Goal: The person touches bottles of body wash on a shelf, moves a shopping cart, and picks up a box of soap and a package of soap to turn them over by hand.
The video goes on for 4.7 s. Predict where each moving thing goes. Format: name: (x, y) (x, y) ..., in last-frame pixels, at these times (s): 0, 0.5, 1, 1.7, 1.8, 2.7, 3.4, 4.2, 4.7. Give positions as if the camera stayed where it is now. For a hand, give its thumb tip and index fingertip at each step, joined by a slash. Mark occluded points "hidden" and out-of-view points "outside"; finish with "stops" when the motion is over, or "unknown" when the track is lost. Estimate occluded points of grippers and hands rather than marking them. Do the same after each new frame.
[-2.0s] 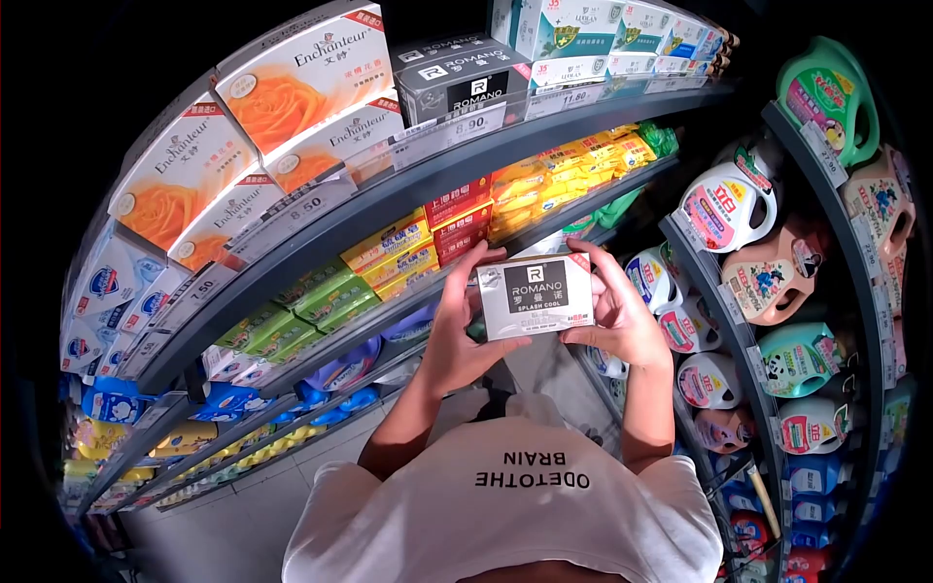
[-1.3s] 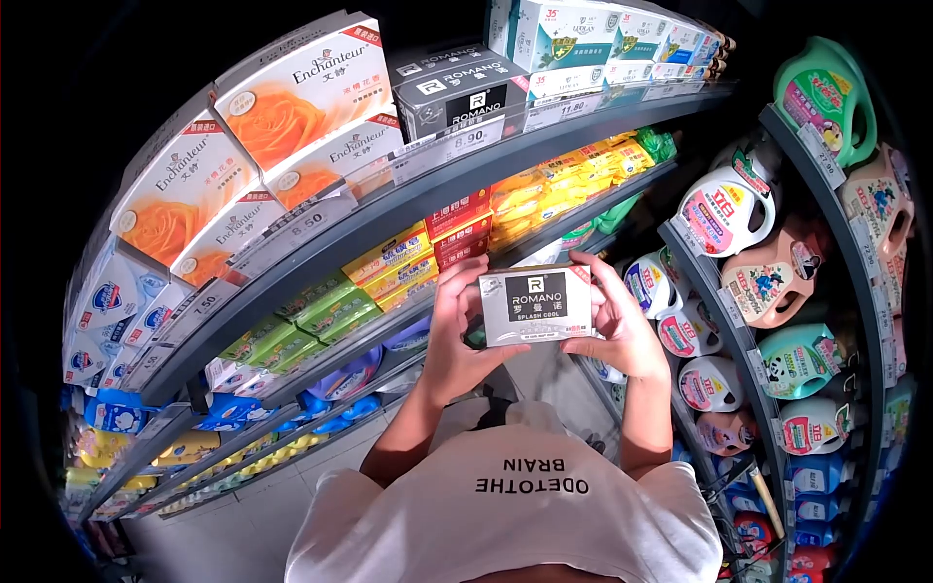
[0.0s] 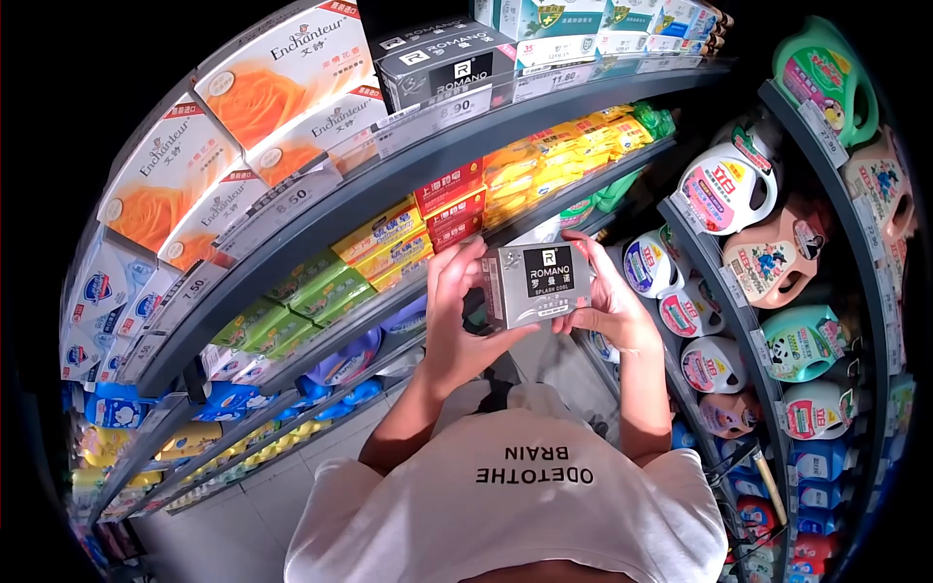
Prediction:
silver and black Romano soap box: (539, 284) (542, 291) (545, 294) (543, 288) (543, 288) (545, 285) (546, 285) (603, 303) (688, 439)
left hand: (532, 325)/(478, 238) (534, 335)/(491, 250) (537, 337)/(492, 251) (536, 335)/(486, 244) (535, 334)/(487, 243) (536, 330)/(489, 241) (538, 331)/(492, 243) (538, 324)/(502, 244) (547, 350)/(551, 325)
right hand: (566, 321)/(567, 234) (575, 329)/(572, 244) (570, 341)/(593, 243) (567, 336)/(593, 236) (567, 335)/(594, 235) (568, 335)/(597, 233) (567, 341)/(596, 233) (637, 348)/(639, 243) (706, 447)/(651, 295)

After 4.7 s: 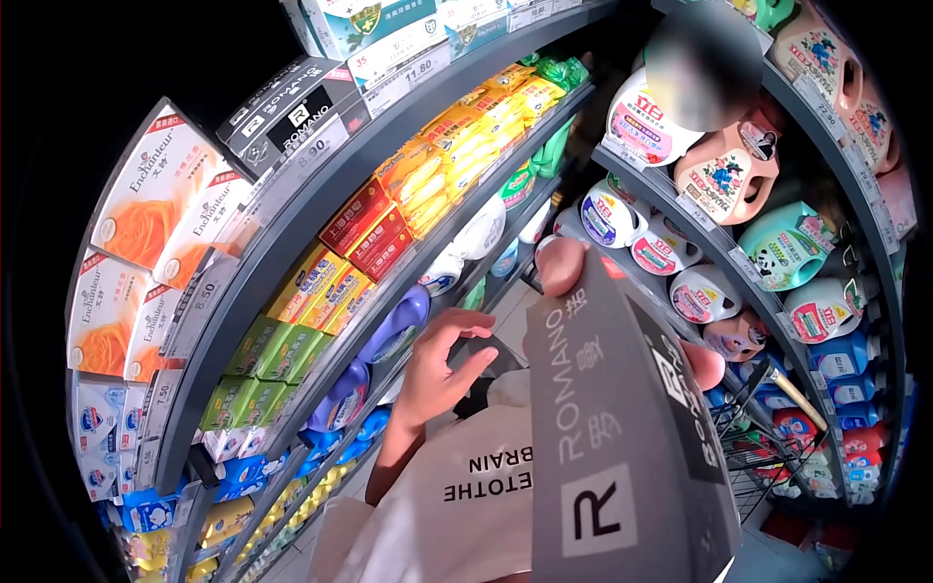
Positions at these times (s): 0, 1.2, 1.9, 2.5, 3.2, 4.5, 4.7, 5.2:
silver and black Romano soap box: (627, 437) (651, 356) (692, 531) (606, 539) (591, 552) hidden hidden hidden
left hand: (491, 351)/(486, 325) (614, 381)/(618, 341) (688, 497)/(703, 483) (669, 512)/(676, 496) (662, 530)/(667, 510) (635, 493)/(635, 469) (626, 479)/(622, 453) (624, 443)/(619, 416)
right hand: (658, 439)/(543, 279) (664, 395)/(699, 353) (694, 535)/(688, 544) (619, 532)/(621, 532) (613, 539)/(611, 538) (656, 479)/(651, 491) (652, 482)/(646, 493) (658, 459)/(651, 468)

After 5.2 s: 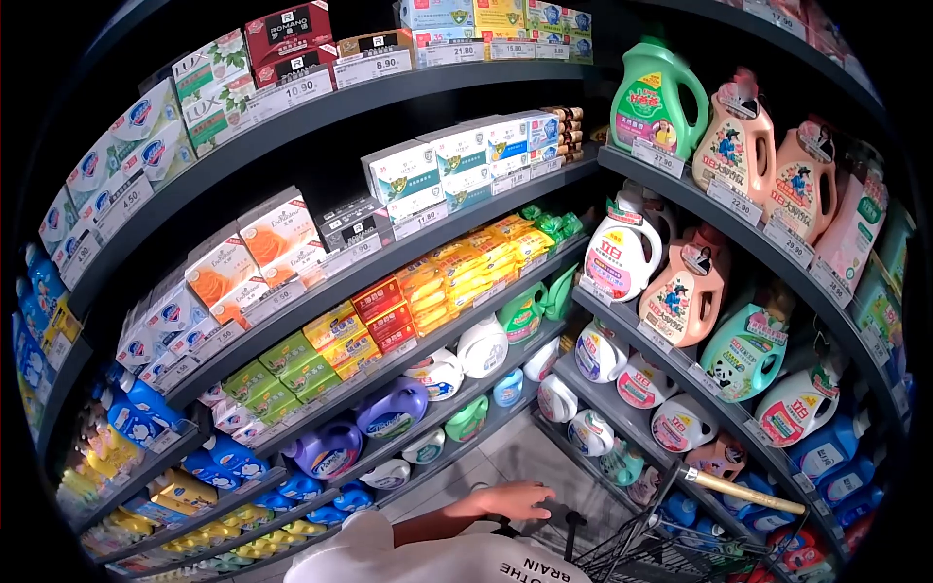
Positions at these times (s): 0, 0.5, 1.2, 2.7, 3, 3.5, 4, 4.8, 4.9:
gold wrapped soap bar: (571, 114) (571, 114) (571, 114) (591, 110) (581, 121) (615, 462) (585, 471) (574, 448) (575, 451)
left hand: (546, 516)/(550, 496) (530, 494)/(530, 477) (543, 403)/(547, 385) (584, 120)/(569, 96) (579, 140)/(563, 105) (596, 480)/(616, 439) (573, 486)/(590, 441) (560, 449)/(567, 423) (559, 446)/(567, 422)
right hand: (605, 563)/(599, 573) (609, 544)/(604, 553) (610, 559)/(604, 565) outside outside (645, 502)/(680, 462) (594, 477)/(603, 459) (579, 454)/(594, 440) (580, 452)/(593, 441)

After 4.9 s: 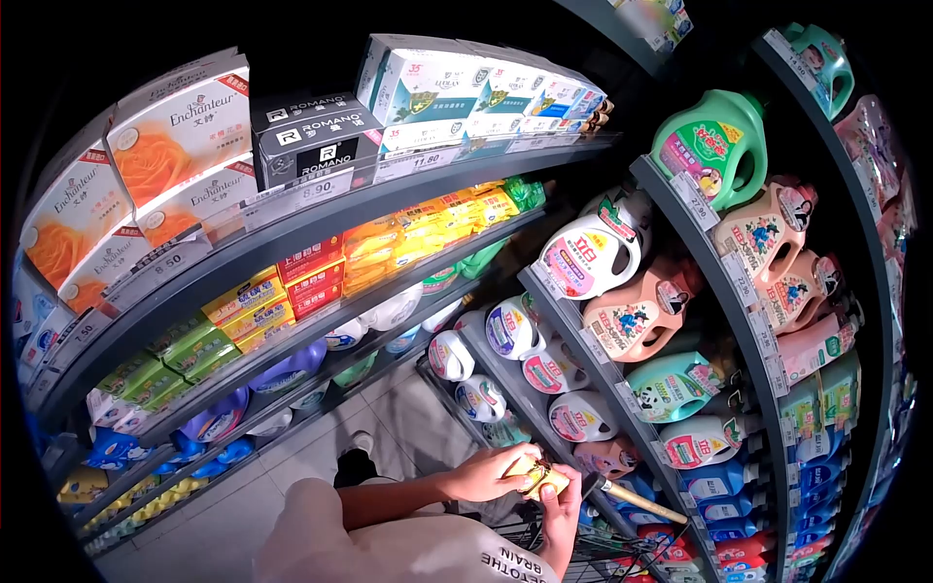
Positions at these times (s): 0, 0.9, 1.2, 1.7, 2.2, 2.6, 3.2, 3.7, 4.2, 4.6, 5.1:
gold wrapped soap bar: (538, 480) (562, 502) (571, 509) (578, 497) (587, 509) (585, 514) (585, 516) (584, 516) (585, 517) (586, 522) (593, 548)
left hand: (530, 479)/(537, 452) (543, 521)/(561, 470) (550, 529)/(567, 478) (556, 524)/(563, 470) (551, 529)/(564, 492) (552, 536)/(558, 500) (549, 540)/(557, 504) (549, 540)/(556, 505) (550, 542)/(558, 508) (551, 546)/(559, 513) (559, 566)/(570, 539)
right hand: (547, 484)/(555, 469) (576, 504)/(579, 490) (597, 513)/(589, 495) (587, 512)/(603, 489) (612, 508)/(610, 493) (609, 509)/(607, 493) (608, 510)/(606, 495) (608, 510)/(606, 495) (610, 512)/(606, 496) (612, 516)/(607, 502) (617, 546)/(613, 532)

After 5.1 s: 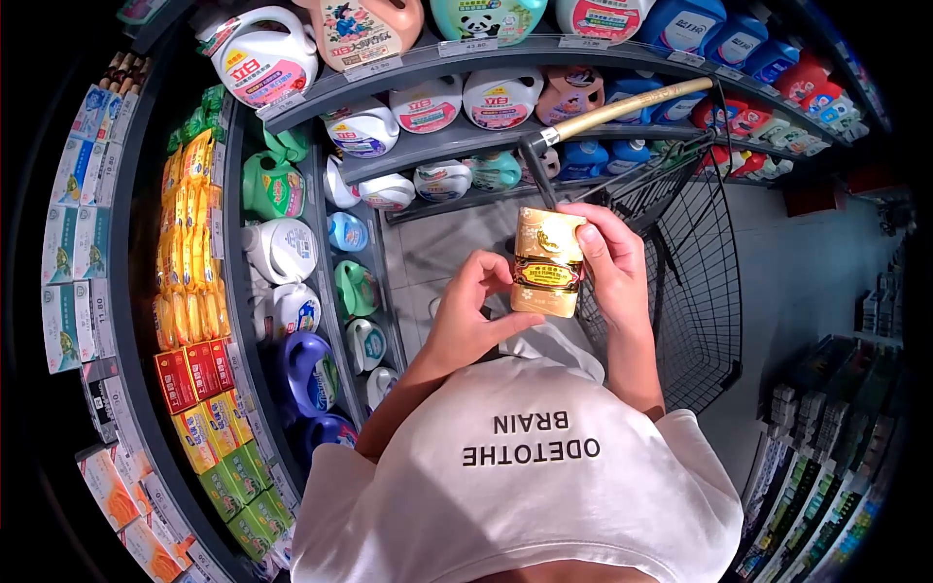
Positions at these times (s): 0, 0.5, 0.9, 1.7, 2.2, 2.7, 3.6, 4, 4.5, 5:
gold wrapped soap bar: (548, 264) (626, 294) (699, 349) (687, 379) hidden hidden hidden hidden hidden hidden
wire shopping cart with a tan handle: (663, 262) (663, 262) (663, 262) (663, 262) (656, 255) (680, 255) (676, 252) (676, 247) stops
left hand: (540, 320)/(511, 278) (614, 332)/(608, 306) (648, 361)/(658, 344) (636, 349)/(630, 327) (647, 352)/(639, 329) (639, 349)/(643, 326) stops
right hand: (583, 225)/(562, 209) (626, 301)/(630, 269) (702, 353)/(699, 346) (701, 376)/(678, 375) (675, 328)/(670, 331) (609, 303)/(612, 304) (591, 306)/(604, 298) (591, 305)/(600, 298) (590, 305)/(598, 297) (588, 305)/(593, 293)

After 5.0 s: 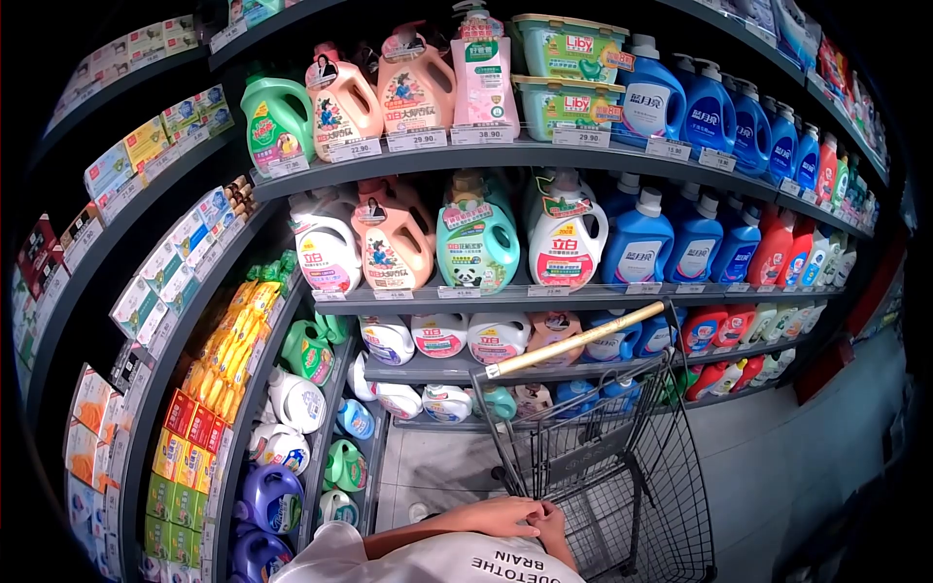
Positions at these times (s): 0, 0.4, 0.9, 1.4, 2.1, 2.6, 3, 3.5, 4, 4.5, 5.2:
wire shopping cart with a tan handle: (602, 462) (604, 463) (603, 459) (602, 461) (599, 463) (602, 462) (611, 462) (633, 461) (651, 469) (669, 482) (693, 504)
right hand: (523, 514)/(532, 506) (524, 514)/(533, 507) (526, 514)/(535, 507) (527, 514)/(534, 511) (519, 520)/(528, 518) (523, 517)/(534, 512) (534, 507)/(549, 502) (558, 496)/(571, 502) (578, 505)/(590, 511) (597, 517)/(606, 524) (622, 531)/(631, 540)

